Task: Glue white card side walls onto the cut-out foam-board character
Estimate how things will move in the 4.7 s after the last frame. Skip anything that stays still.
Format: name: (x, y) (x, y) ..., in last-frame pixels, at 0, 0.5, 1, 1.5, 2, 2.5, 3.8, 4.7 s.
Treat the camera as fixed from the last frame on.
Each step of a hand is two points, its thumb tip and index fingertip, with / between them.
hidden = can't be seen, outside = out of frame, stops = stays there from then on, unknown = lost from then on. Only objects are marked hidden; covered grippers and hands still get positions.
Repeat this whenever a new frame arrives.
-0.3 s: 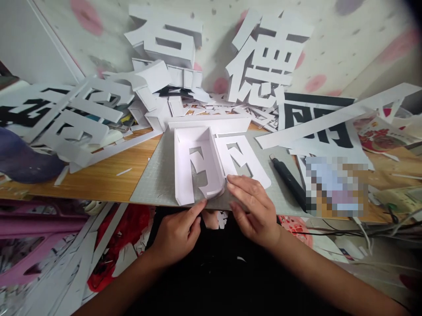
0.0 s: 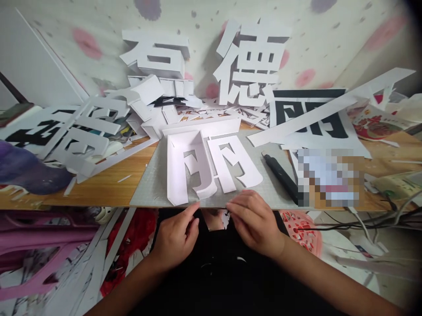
left hand: (194, 219)/(199, 204) (196, 208)/(199, 199) (196, 210)/(199, 199) (200, 203)/(200, 201) (197, 193)/(197, 197) (195, 193)/(196, 199) (192, 195)/(195, 200) (186, 208)/(184, 203)
right hand: (236, 213)/(225, 206) (216, 215)/(213, 194) (212, 219)/(205, 204) (220, 203)/(220, 203) (215, 190)/(218, 194) (212, 188)/(213, 193) (210, 190)/(208, 193) (234, 193)/(233, 198)

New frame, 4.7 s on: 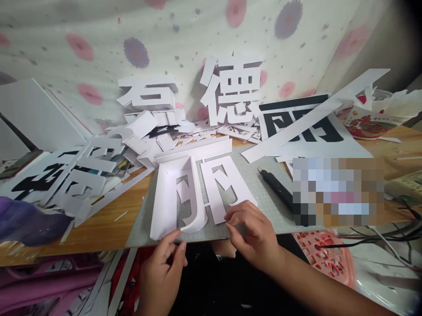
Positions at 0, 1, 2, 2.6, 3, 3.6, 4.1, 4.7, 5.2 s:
right hand: (232, 224)/(230, 231) (220, 270)/(213, 269) (202, 221)/(188, 221) (180, 235)/(203, 226) (186, 239)/(189, 218) (218, 227)/(214, 215) (208, 226)/(212, 217) (218, 225)/(216, 225) (219, 226)/(217, 227)

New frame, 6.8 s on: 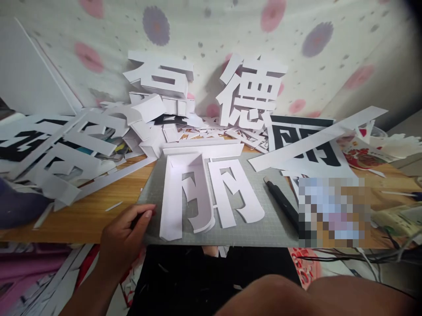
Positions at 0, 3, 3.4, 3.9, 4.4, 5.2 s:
long white card strip: (320, 139) (320, 139) (320, 139) (304, 143) (287, 116) (256, 145)

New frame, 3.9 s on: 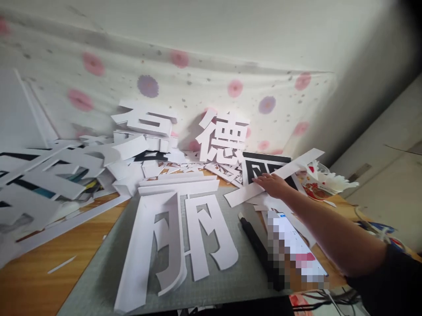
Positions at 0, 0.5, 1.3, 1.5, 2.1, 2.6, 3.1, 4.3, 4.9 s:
long white card strip: (274, 178) (249, 162) (224, 187) (225, 186) (216, 188) stops
black utility knife: (260, 251) (260, 251) (260, 251) (260, 251) (260, 251) (258, 238) (191, 196) (181, 184) (238, 240)
right hand: (257, 188)/(255, 182) (267, 174)/(260, 151) (216, 193)/(209, 181) (215, 193)/(209, 181) (257, 215)/(238, 213) (245, 224)/(243, 223) (173, 203)/(180, 200) (165, 190)/(172, 191) (229, 226)/(222, 228)

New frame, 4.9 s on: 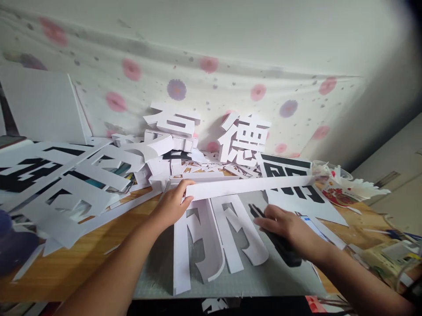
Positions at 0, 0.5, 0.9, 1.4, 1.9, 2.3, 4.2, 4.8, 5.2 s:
long white card strip: (251, 185) (267, 182) (273, 178) (266, 173) (274, 173) (265, 173) stops
small white card piece: hidden hidden hidden (209, 188) (194, 183) (200, 184) (197, 190) (196, 187) (201, 193)
blue hot glue gun: (399, 236) (399, 236) (399, 236) (399, 236) (399, 236) (399, 236) (361, 198) (246, 206) (250, 214)
left hand: (190, 196)/(194, 185) (202, 187)/(200, 177) (213, 189)/(208, 180) (219, 183)/(209, 181) (196, 179)/(190, 178) (200, 182)/(194, 177) (197, 186)/(192, 182) (192, 183)/(191, 187) (197, 188)/(192, 193)
right hand: (265, 221)/(257, 223) (246, 204)/(246, 178) (237, 199)/(235, 172) (238, 191)/(238, 168) (246, 182)/(243, 166) (328, 247)/(317, 245) (352, 221)/(321, 207) (233, 213)/(229, 211) (235, 221)/(231, 217)

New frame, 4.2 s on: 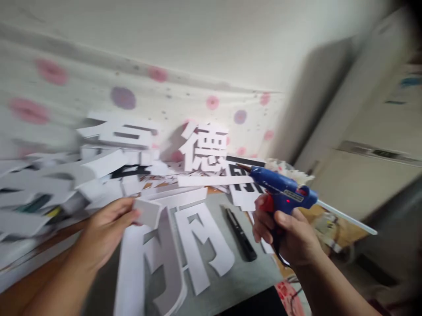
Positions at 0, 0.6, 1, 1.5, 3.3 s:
small white card piece: (148, 212) (146, 210) (152, 216) (151, 216) (139, 210)
blue hot glue gun: (284, 193) (205, 217) (210, 224) hidden (203, 234)
left hand: (144, 209)/(142, 204) (140, 207)/(142, 210) (146, 211)/(141, 218) (147, 211)/(144, 216) (134, 206)/(133, 208)
right hand: (276, 216)/(259, 207) (188, 231)/(187, 229) (191, 239)/(190, 235) unknown

